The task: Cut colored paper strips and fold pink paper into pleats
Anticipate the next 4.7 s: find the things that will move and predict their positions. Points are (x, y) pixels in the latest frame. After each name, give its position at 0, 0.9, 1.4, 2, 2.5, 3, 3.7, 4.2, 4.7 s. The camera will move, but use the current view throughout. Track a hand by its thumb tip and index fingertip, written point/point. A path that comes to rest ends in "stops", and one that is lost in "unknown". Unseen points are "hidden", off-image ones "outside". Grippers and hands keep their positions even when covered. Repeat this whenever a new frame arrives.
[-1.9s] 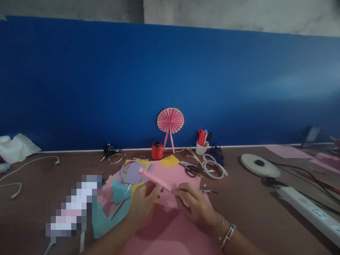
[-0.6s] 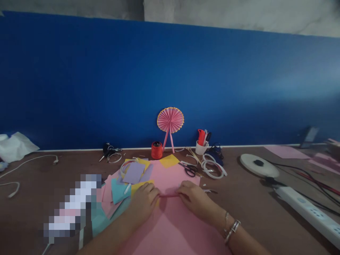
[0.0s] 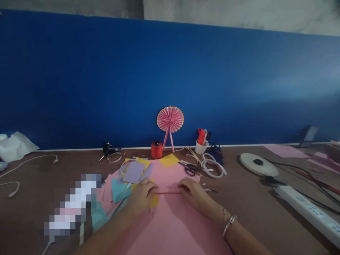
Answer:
pleated pink paper strip: (167, 190) (167, 189) (167, 187) (167, 188) (160, 176) (162, 180) (167, 194) (167, 192) (168, 191)
left hand: (155, 187)/(160, 191) (155, 186)/(160, 191) (156, 190)/(162, 189) (145, 188)/(149, 196) (156, 183)/(160, 189) (153, 187)/(158, 179) (158, 194)/(161, 200) (159, 191)/(161, 196) (156, 189)/(161, 192)
right hand: (182, 188)/(178, 190) (183, 189)/(179, 191) (181, 188)/(174, 186) (183, 192)/(181, 197) (180, 189)/(174, 188) (176, 204)/(167, 199) (176, 196)/(176, 200) (181, 191)/(174, 193) (182, 190)/(180, 192)

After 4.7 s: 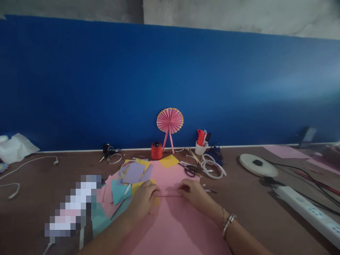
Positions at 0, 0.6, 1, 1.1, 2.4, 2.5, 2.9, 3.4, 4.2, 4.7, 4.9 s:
pleated pink paper strip: (168, 192) (168, 192) (168, 191) (168, 191) (170, 183) (171, 185) (170, 190) (174, 174) (157, 182) (168, 192) (168, 194)
yellow paper square: (138, 188) (138, 188) (138, 188) (138, 188) (145, 172) (147, 170) (148, 180) (143, 170) stops
left hand: (156, 190)/(161, 193) (156, 190)/(160, 194) (156, 190)/(160, 193) (156, 190)/(161, 193) (147, 185)/(151, 185) (146, 181)/(147, 175) (149, 187)/(155, 170) (136, 176)/(140, 171) (156, 180)/(157, 187) (161, 194)/(165, 194) (158, 197)/(161, 200)
right hand: (182, 191)/(180, 193) (181, 191)/(179, 191) (182, 191)/(178, 192) (182, 191)/(178, 192) (181, 188)/(177, 189) (181, 189)/(176, 190) (182, 190)/(176, 190) (187, 176)/(184, 176) (170, 207)/(163, 202) (173, 196)/(172, 196) (176, 196)/(174, 199)

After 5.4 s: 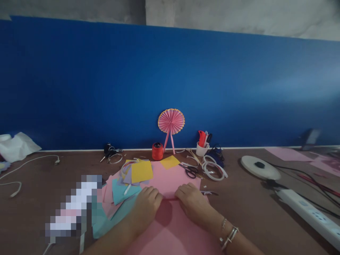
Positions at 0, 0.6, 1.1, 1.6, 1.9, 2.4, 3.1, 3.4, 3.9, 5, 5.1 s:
pleated pink paper strip: (169, 196) (168, 195) (169, 195) (170, 197) (170, 197) (169, 198) (170, 197) (169, 195) (166, 195) (162, 187) (162, 187)
left hand: (157, 200)/(160, 204) (158, 196)/(162, 200) (158, 196)/(162, 200) (163, 197)/(164, 204) (162, 197)/(165, 202) (160, 196)/(163, 199) (158, 196)/(162, 200) (162, 201)/(166, 204) (148, 199)/(148, 208) (156, 181)/(153, 184) (156, 181)/(153, 184)
right hand: (180, 198)/(177, 201) (178, 194)/(176, 199) (178, 193)/(177, 200) (179, 195)/(178, 202) (179, 195)/(178, 202) (179, 198)/(178, 201) (181, 195)/(178, 199) (180, 196)/(173, 200) (187, 201)/(181, 207) (175, 196)/(173, 193) (174, 199)/(173, 192)

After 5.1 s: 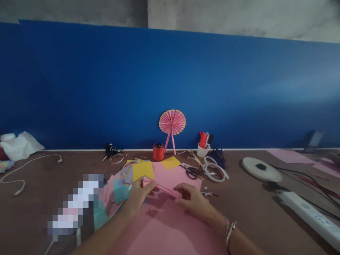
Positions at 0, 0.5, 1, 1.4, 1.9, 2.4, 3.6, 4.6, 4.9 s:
pleated pink paper strip: (163, 188) (166, 186) (167, 189) (169, 188) (169, 190) (169, 191) (169, 200) (170, 204) (170, 201)
left hand: (157, 181)/(154, 185) (157, 185)/(154, 173) (158, 185)/(155, 185) (159, 186)/(156, 184) (157, 187)/(154, 188) (156, 187)/(152, 187) (167, 196)/(161, 197) (169, 202)/(165, 205) (164, 196)/(157, 201)
right hand: (175, 200)/(173, 193) (177, 192)/(183, 200) (177, 193)/(181, 199) (179, 191)/(185, 198) (180, 189)/(187, 197) (180, 190)/(186, 197) (174, 201)/(173, 204) (175, 207)/(181, 214) (181, 202)/(186, 209)

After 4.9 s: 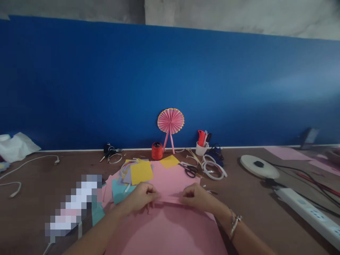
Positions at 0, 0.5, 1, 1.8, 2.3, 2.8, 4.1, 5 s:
pleated pink paper strip: (169, 200) (169, 192) (160, 213) (164, 210) (164, 208) (167, 199) stops
left hand: (163, 195)/(156, 200) (163, 193)/(158, 196) (165, 230)/(171, 218) (169, 204)/(171, 214) (170, 201)/(169, 215) (171, 195)/(169, 207) (173, 196)/(175, 205) (172, 195)/(169, 211)
right hand: (180, 200)/(185, 208) (180, 190)/(178, 187) (176, 203)/(175, 198) (176, 201)/(178, 200) (176, 198)/(177, 199) (176, 192)/(172, 184) (174, 189)/(172, 193) (174, 191)/(171, 196)

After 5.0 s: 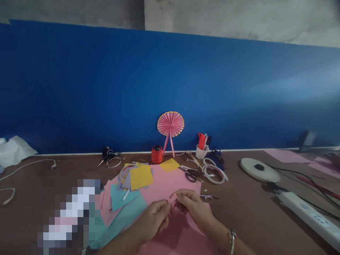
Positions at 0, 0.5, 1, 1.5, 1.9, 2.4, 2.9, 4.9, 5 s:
pleated pink paper strip: (170, 205) (171, 207) (167, 206) (161, 191) (160, 185) (145, 177) (141, 171) (145, 172) (144, 171)
flat pink paper sheet: (172, 186) (172, 186) (172, 186) (172, 186) (172, 186) (172, 186) (168, 186) (165, 185) (163, 187)
left hand: (173, 201)/(169, 218) (174, 202)/(170, 221) (169, 207)/(160, 221) (152, 193)/(152, 199) (148, 185)/(147, 191) (127, 173)/(133, 168) (123, 172)/(126, 170) (147, 182)/(148, 172) (150, 187)/(148, 173)
right hand: (175, 197)/(172, 202) (172, 199)/(177, 208) (174, 199)/(173, 186) (173, 188)/(173, 193) (177, 181)/(177, 188) (180, 174)/(175, 173) (168, 227)/(163, 196) (174, 179)/(175, 180) (176, 187)/(178, 189)

